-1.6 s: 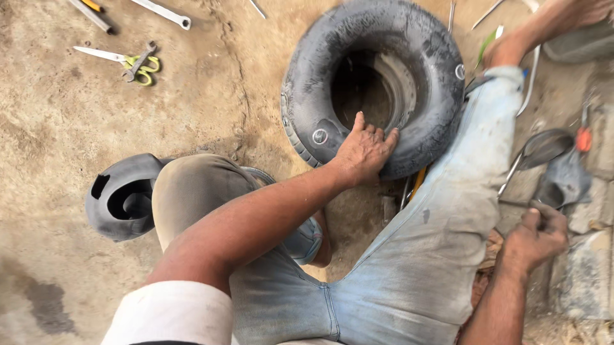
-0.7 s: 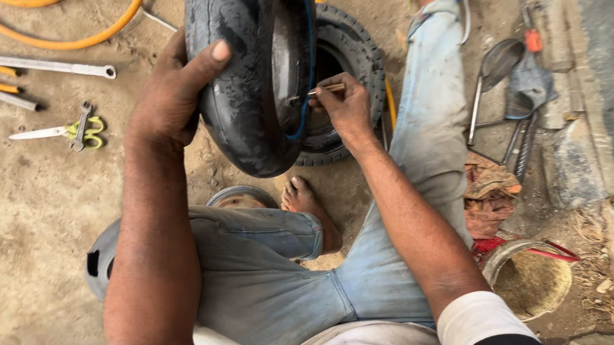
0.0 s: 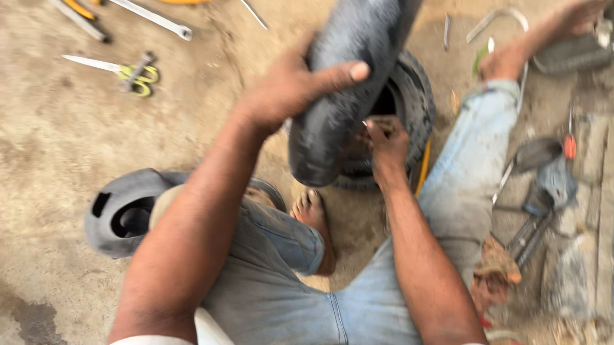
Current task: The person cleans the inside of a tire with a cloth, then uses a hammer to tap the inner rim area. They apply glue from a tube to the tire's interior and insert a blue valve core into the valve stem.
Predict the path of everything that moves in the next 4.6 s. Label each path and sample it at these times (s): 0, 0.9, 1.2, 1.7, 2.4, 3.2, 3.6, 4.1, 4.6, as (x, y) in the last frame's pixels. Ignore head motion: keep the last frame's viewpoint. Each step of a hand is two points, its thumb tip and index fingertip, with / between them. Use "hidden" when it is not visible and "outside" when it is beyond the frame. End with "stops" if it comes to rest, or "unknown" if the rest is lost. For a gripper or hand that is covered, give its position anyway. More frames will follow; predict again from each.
black inflated inner tube: (350, 86) (308, 117) (311, 116) (319, 113) (322, 113) (344, 109) stops
left hand: (361, 73)/(335, 32) (356, 105)/(326, 61) (364, 115)/(327, 52) (373, 118)/(333, 59) (375, 125)/(336, 65) (396, 131)/(352, 69) (391, 137)/(349, 69) (390, 132)/(351, 66) (388, 131)/(349, 67)
right hand: (369, 122)/(371, 120) (358, 130)/(360, 127) (362, 126)/(359, 123) (359, 123)/(363, 113) (353, 133)/(359, 116) (356, 133)/(362, 115) (358, 130)/(363, 113) (359, 124)/(363, 108) (365, 123)/(368, 107)

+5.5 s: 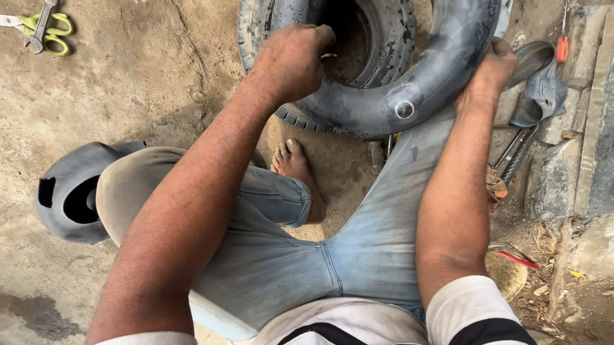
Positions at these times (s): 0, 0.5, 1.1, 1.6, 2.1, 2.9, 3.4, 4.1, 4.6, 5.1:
black inflated inner tube: (393, 53) (378, 52) (398, 44) (363, 45) (337, 44) stops
small round blue-backed patch: hidden hidden hidden hidden hidden hidden hidden hidden (480, 173) (368, 68)
left hand: (310, 57)/(326, 45) (348, 89)/(320, 80) (335, 89)/(339, 68) (289, 54)/(288, 51) (234, 44)/(232, 32) (213, 45)/(203, 23) (198, 38)/(185, 12) (272, 63)/(272, 41) (307, 42)/(299, 34) (342, 61)/(328, 61)
right hand: (487, 38)/(475, 33) (466, 34)/(479, 32) (499, 82)/(499, 85) (508, 145)/(518, 142) (450, 226)/(453, 224) (426, 221)/(431, 214) (428, 217)/(431, 213) (442, 217)/(443, 215) (482, 178)/(484, 173) (371, 68)/(387, 60)

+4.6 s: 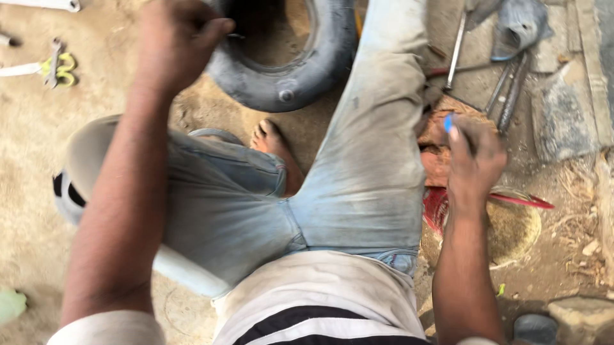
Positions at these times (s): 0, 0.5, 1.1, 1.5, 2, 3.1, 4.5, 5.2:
small round blue-backed patch: (448, 123) (292, 38) (277, 40) (277, 41) (279, 39) (282, 45) (273, 37) (275, 42)
left hand: (226, 28)/(217, 23) (262, 37)/(253, 42) (268, 34)/(269, 42) (272, 42)/(269, 46) (274, 41)/(269, 37) (275, 50)/(266, 44) (272, 42)/(270, 44) (273, 44)/(269, 48)
right hand: (451, 128)/(453, 122) (295, 37)/(307, 25) (282, 46)/(286, 32) (284, 44)/(288, 36) (279, 47)/(282, 39) (282, 48)/(287, 45) (278, 49)/(278, 42) (278, 52)/(279, 43)

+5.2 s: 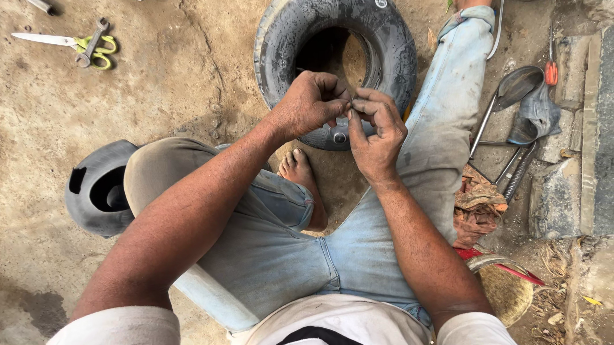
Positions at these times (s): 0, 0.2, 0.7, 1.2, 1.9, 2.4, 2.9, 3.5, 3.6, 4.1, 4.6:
left hand: (348, 105)/(342, 107) (350, 102)/(344, 105) (352, 101)/(345, 102) (352, 100)/(343, 92) (353, 110)/(347, 92) (355, 110)/(353, 102) (358, 106)/(352, 98) (332, 69)/(330, 64) (330, 64)/(327, 60) (292, 10)/(288, 12) (303, 37)/(296, 30)
right hand: (349, 111)/(355, 106) (348, 112)/(355, 107) (362, 109)/(367, 98) (355, 111)/(369, 93) (356, 111)/(361, 99) (357, 110)/(363, 110) (358, 111)/(365, 110) (384, 87)/(389, 91) (377, 78)/(383, 88) (326, 52)/(329, 49) (317, 41)/(317, 37)

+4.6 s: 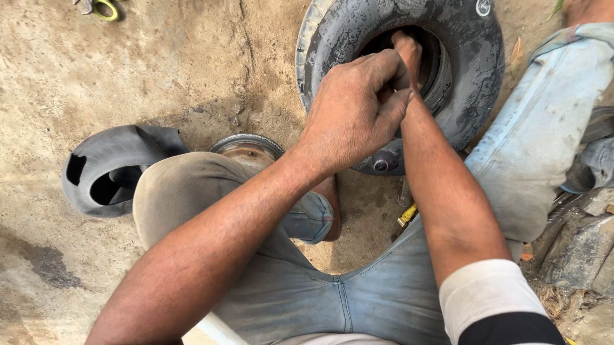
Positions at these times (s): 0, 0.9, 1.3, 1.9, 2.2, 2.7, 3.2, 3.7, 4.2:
left hand: (399, 95)/(393, 86) (430, 156)/(427, 148) (429, 154)/(424, 153) (424, 153)/(414, 155) (424, 152)/(420, 154) (428, 158)/(419, 156) (428, 157)/(419, 153) (423, 155)/(416, 152) (424, 157)/(410, 154)
right hand: (381, 47)/(382, 42) (434, 163)/(448, 162) (431, 161)/(444, 162) (425, 161)/(436, 170) (423, 162)/(436, 171) (427, 160)/(439, 167) (427, 158)/(439, 166) (423, 160)/(434, 167) (437, 166)/(436, 158)

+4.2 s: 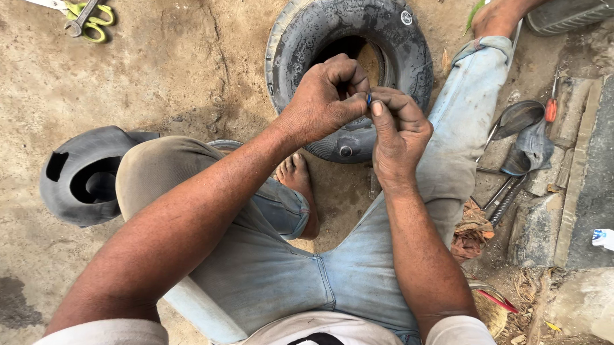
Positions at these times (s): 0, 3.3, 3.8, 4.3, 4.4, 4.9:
small round blue-backed patch: (369, 99) (354, 135) (353, 136) (352, 139) (352, 140) (340, 132)
right hand: (377, 107)/(376, 102) (359, 139)/(362, 142) (358, 140)/(361, 142) (358, 147)/(358, 144) (361, 149)/(359, 144) (351, 151)/(343, 127)

